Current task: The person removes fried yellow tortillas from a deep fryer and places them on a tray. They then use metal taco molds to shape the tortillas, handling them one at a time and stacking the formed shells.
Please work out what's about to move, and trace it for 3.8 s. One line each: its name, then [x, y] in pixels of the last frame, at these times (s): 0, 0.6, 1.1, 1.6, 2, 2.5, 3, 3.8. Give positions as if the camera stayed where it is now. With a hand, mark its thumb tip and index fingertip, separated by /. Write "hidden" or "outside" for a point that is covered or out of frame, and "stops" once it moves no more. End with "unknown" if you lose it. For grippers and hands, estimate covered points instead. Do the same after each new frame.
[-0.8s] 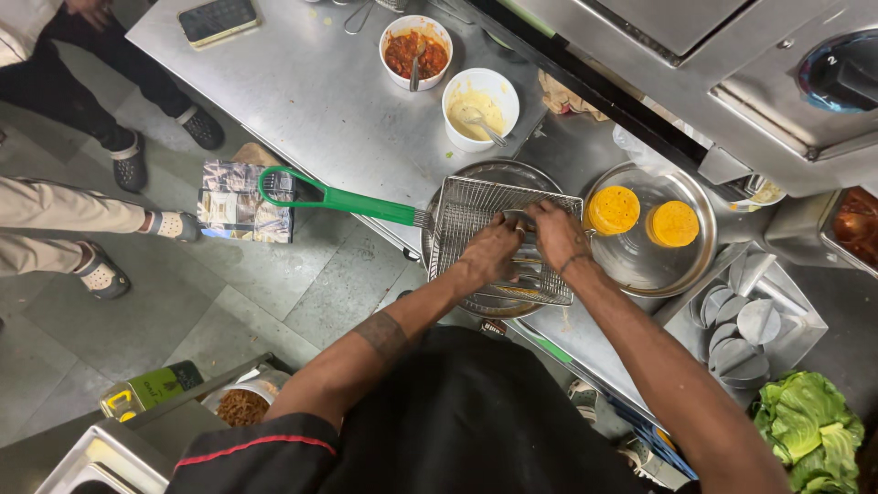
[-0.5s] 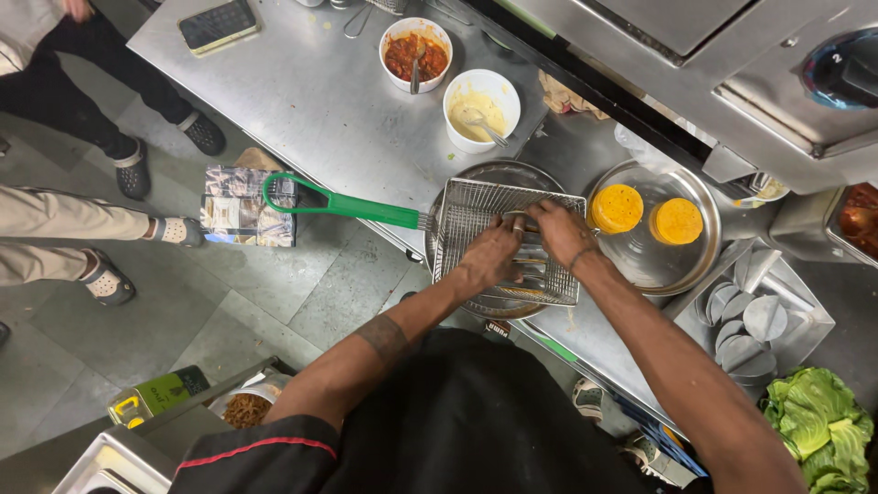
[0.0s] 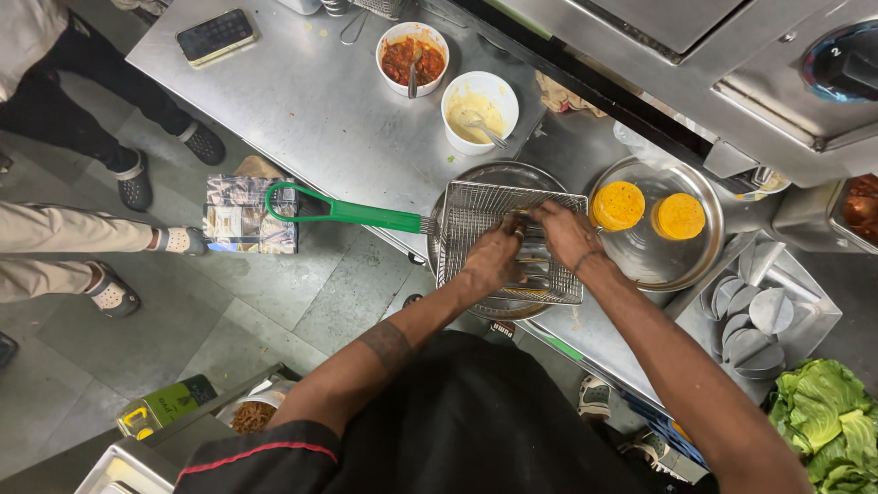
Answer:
metal taco mold with yellow tortilla: [523, 220] [532, 220] [530, 224] [500, 218] stops
left hand: [521, 282]/[519, 221] [523, 283]/[525, 218] [520, 288]/[521, 222] [498, 395]/[512, 361] [522, 433]/[524, 362] [609, 448]/[568, 403] [604, 425]/[569, 385] [611, 426]/[582, 383]
right hand: [553, 231]/[531, 213] [573, 232]/[574, 214] [588, 310]/[592, 300] [503, 393]/[509, 370] [547, 394]/[559, 372] [619, 259]/[622, 250] [618, 214]/[635, 208] [637, 211]/[651, 208]

